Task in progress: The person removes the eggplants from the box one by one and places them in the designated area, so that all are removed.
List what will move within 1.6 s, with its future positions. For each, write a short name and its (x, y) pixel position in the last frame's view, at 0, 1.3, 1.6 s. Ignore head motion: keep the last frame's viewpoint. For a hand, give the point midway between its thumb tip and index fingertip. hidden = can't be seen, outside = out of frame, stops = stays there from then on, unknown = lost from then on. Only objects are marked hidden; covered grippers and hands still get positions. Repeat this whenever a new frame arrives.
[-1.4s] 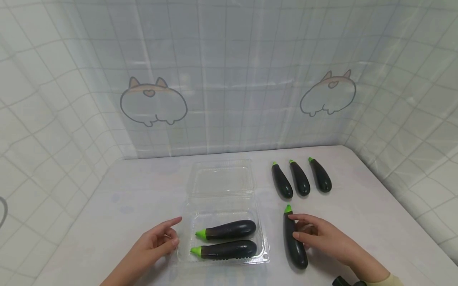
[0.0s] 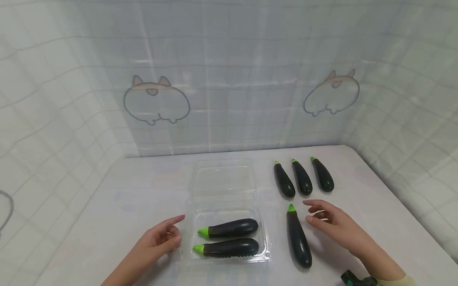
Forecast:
right hand: (300, 212) (268, 195) unknown

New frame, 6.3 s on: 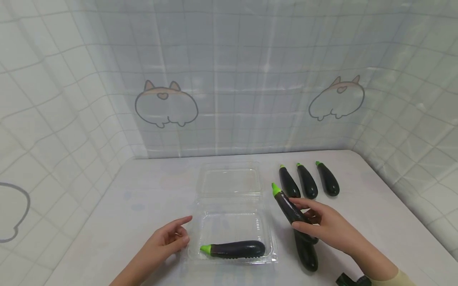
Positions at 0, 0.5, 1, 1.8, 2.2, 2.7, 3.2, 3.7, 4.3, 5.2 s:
dark eggplant with green stem: (294, 214) (308, 218) (322, 222) (331, 229) (331, 230) (331, 231) (332, 232) stops
right hand: (286, 214) (300, 216) (314, 219) (323, 223) (322, 226) (322, 226) (323, 227) (323, 227) (326, 224) (326, 200)

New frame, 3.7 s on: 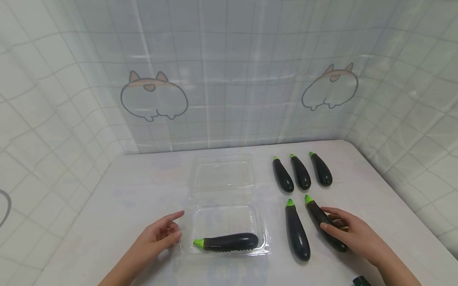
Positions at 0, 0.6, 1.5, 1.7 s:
right hand: (316, 218) (319, 215) (319, 192) (307, 187)

